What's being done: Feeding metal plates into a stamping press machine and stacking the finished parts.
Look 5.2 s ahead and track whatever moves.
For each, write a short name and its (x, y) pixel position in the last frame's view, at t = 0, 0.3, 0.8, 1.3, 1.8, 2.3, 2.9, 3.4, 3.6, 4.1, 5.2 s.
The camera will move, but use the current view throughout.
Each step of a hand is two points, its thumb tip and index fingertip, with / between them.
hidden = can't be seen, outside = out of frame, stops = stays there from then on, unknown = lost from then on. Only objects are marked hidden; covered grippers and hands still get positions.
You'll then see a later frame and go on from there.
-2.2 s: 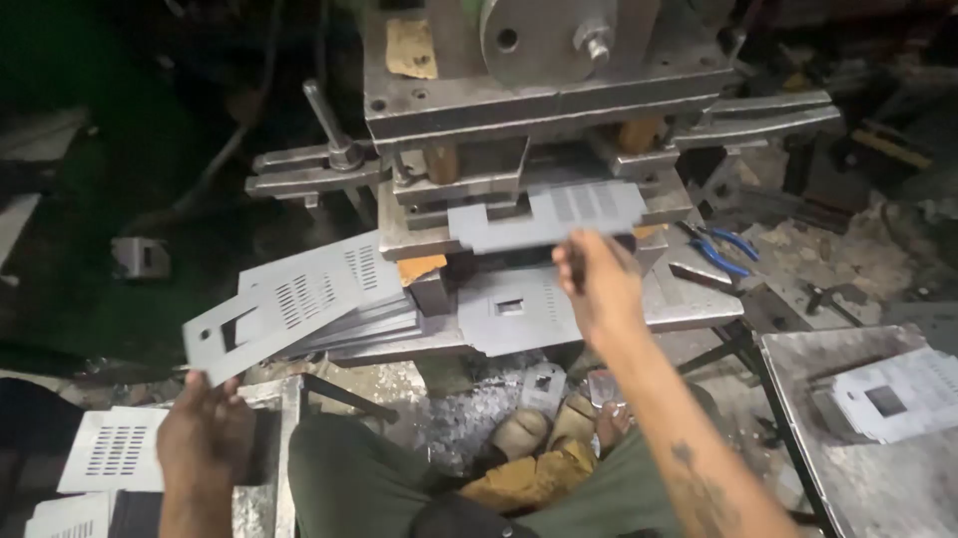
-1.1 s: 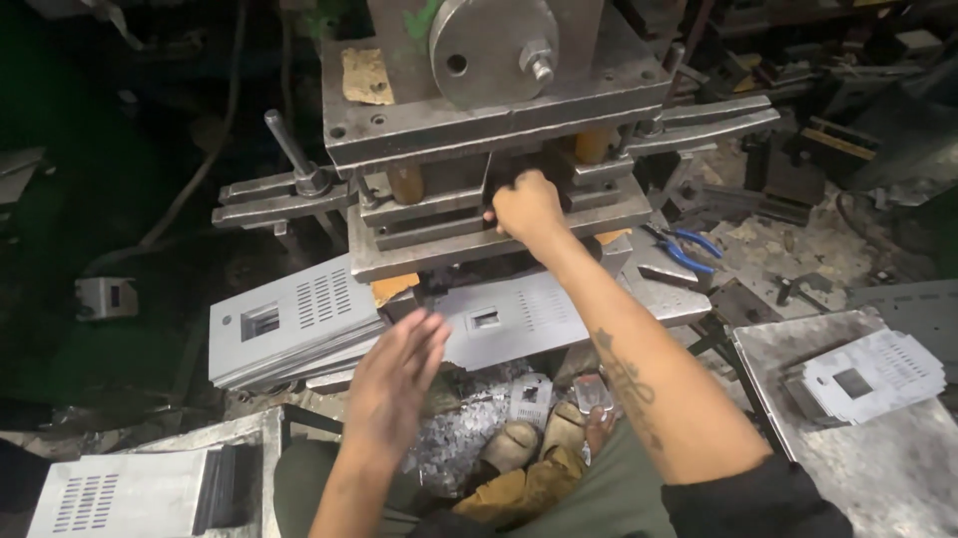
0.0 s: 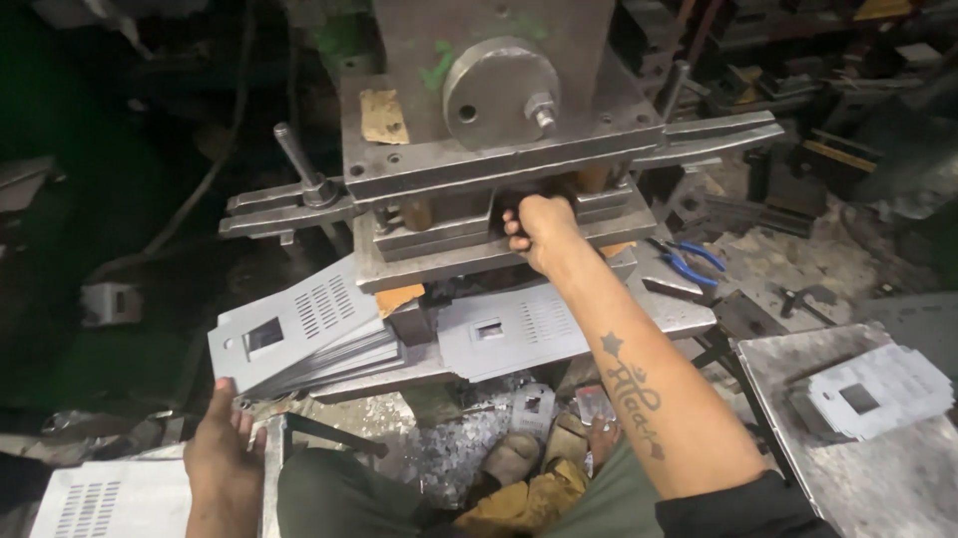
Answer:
slotted metal plate: (295, 321) (285, 330) (298, 338) (246, 370) (511, 266) (516, 267) (529, 197) hidden hidden hidden (516, 335)
slotted metal plate: hidden hidden hidden (285, 339) (285, 339) (285, 339) (285, 339) (285, 339) (285, 339) (281, 333) (260, 354)
left hand: (219, 384)/(233, 391) (218, 410)/(231, 407) (222, 395)/(240, 424) (176, 447)/(146, 448) (401, 271)/(424, 286) (418, 287)/(424, 291) (418, 301)/(438, 299) (304, 419)/(323, 424) (206, 439)/(243, 433) (225, 399)/(252, 404) (192, 421)/(226, 438)
right hand: (526, 215)/(512, 207) (530, 219)/(514, 198) (568, 364)/(558, 363) (542, 372)/(528, 389) (513, 267)/(498, 271) (520, 299)/(503, 305) (518, 213)/(507, 215) (528, 213)/(511, 206) (524, 220)/(508, 209) (522, 218)/(506, 210) (553, 355)/(546, 353)

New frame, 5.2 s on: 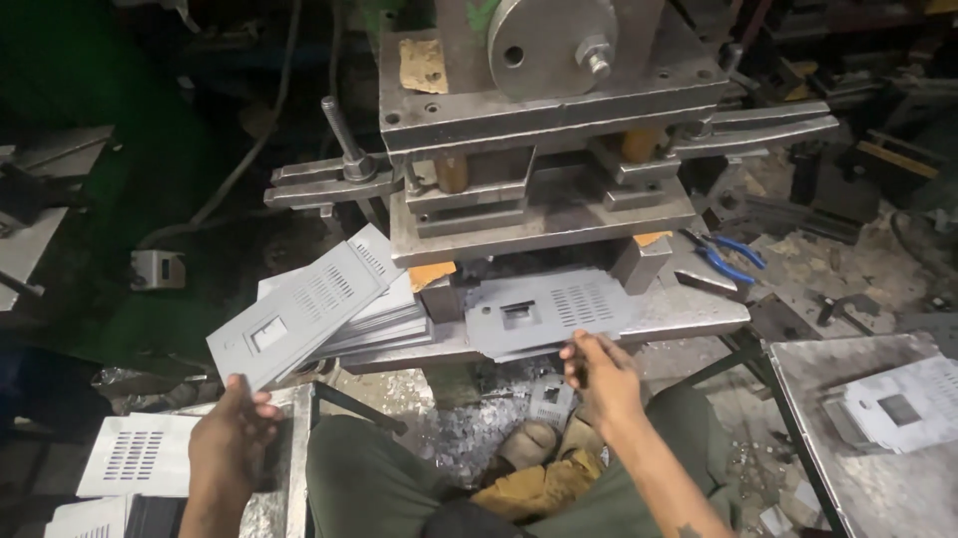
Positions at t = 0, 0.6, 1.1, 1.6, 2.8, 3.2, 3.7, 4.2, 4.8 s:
slotted metal plate: (296, 317) (389, 320) (586, 183) hidden (546, 223) (541, 306) stops
slotted metal plate: (359, 266) (359, 266) (359, 266) (359, 266) (275, 337) (336, 294) (547, 206) hidden hidden
left hand: (229, 379)/(260, 397) (282, 364)/(306, 362) (470, 248)/(499, 251) (313, 404)/(320, 408) (212, 418)/(222, 416) (257, 374)/(272, 365) (461, 231)/(486, 229) (367, 379)/(370, 372) (258, 365)/(284, 365)
right hand: (581, 339)/(574, 336) (573, 353)/(555, 362) (551, 194)/(539, 196) (573, 196)/(556, 180) (579, 235)/(571, 234) (578, 327)/(565, 334) (556, 232)/(536, 230) (569, 190)/(551, 181) (566, 192)/(552, 184)

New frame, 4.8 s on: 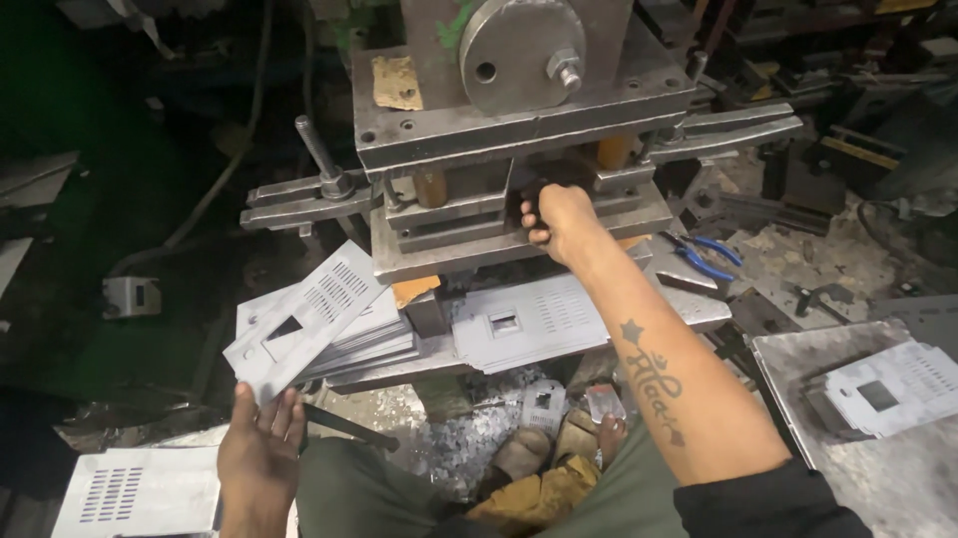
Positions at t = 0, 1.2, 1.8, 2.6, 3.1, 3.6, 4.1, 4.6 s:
slotted metal plate: (305, 320) (266, 344) (550, 187) hidden hidden (550, 186) (527, 321) (527, 321)
slotted metal plate: hidden (300, 323) (300, 323) (300, 323) (298, 315) (290, 326) (492, 269) (572, 207)
left hand: (238, 391)/(265, 389) (173, 426)/(186, 411) (439, 263)/(465, 259) (222, 428)/(276, 402) (259, 389)/(270, 385) (237, 408)/(245, 401) (388, 310)/(398, 312) (424, 271)/(445, 269)
right hand: (544, 203)/(529, 196) (571, 341)/(564, 343) (531, 210)/(515, 219) (540, 206)/(526, 195) (539, 205)/(522, 196) (541, 200)/(533, 205) (561, 324)/(554, 341) (543, 215)/(525, 216)

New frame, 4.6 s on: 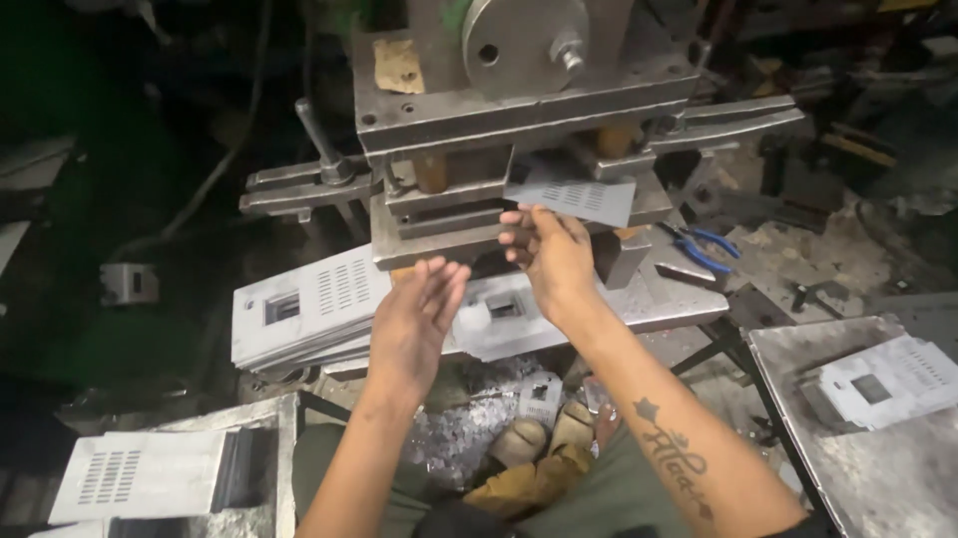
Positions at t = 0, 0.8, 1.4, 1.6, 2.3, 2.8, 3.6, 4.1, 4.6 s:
slotted metal plate: (569, 199) hidden hidden hidden hidden hidden (544, 306) (525, 311) (525, 311)
slotted metal plate: (310, 299) (310, 299) (310, 299) (310, 299) (310, 299) (310, 299) (328, 328) (535, 206) (545, 149)
left hand: (421, 260)/(442, 259) (235, 348)/(235, 341) (231, 346)/(236, 347) (229, 345)/(236, 348) (225, 351)/(231, 351) (203, 353)/(212, 348) (215, 362)/(227, 353) (447, 240)/(459, 238) (292, 313)/(302, 304)
right hand: (540, 206)/(522, 208) (556, 191)/(541, 183) (538, 189)/(529, 181) (543, 192)/(530, 178) (533, 191)/(520, 191) (537, 185)/(520, 185) (584, 328)/(576, 325) (550, 244)/(529, 239) (551, 183)/(532, 173)

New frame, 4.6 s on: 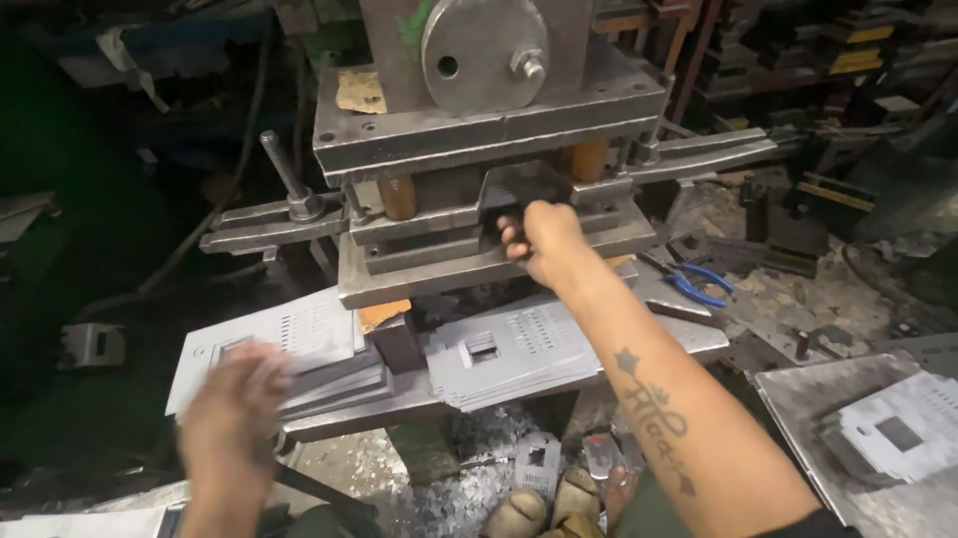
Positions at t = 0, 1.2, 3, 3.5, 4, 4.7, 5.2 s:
slotted metal plate: (524, 188) (530, 302) (513, 346) (513, 346) hidden hidden hidden
slotted metal plate: (269, 341) (208, 394) (519, 193) (523, 253) (527, 314) (516, 342) (516, 342)
slotted metal plate: hidden (305, 334) (305, 334) (278, 352) (230, 391) (533, 262) (527, 188)
left hand: (251, 355)/(263, 345) (117, 481)/(115, 484) (115, 440)/(161, 450) (176, 436)/(197, 446) (140, 502)/(146, 487) (425, 296)/(440, 296) (403, 380)/(428, 368)
right hand: (532, 220)/(512, 212) (570, 338)/(557, 334) (518, 223)/(501, 220) (524, 220)/(504, 212) (566, 345)/(554, 333) (530, 323)/(512, 323) (523, 227)/(501, 219)

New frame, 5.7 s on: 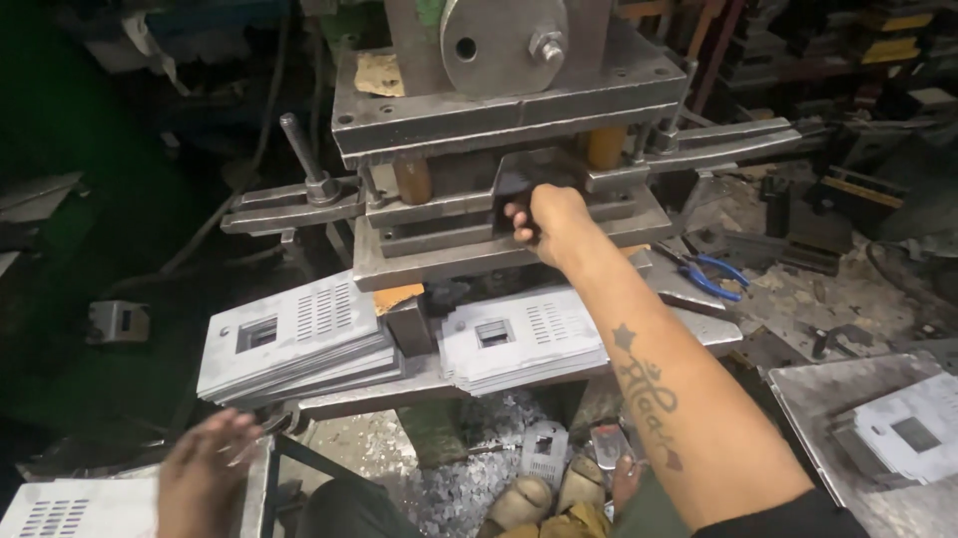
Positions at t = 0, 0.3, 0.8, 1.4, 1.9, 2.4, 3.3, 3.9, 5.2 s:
slotted metal plate: (289, 324) (289, 324) (264, 320) (251, 347) (198, 368) (485, 307) (537, 170) (540, 169) (525, 269)
slotted metal plate: hidden hidden hidden hidden hidden (288, 324) (288, 324) (289, 324) (279, 343)
left hand: (214, 423)/(230, 420) (149, 397)/(162, 400) (209, 382)/(216, 393) (170, 394)/(184, 404) (99, 398)/(122, 396) (354, 313)/(364, 312) (245, 384)/(251, 379) (196, 385)/(201, 382) (188, 409)/(222, 433)
right hand: (535, 205)/(513, 199) (529, 208)/(507, 205) (532, 196)/(511, 194) (566, 350)/(560, 355) (573, 345)/(557, 368) (528, 364)/(521, 337) (544, 202)/(526, 191) (534, 204)/(517, 205) (570, 298)/(562, 301)

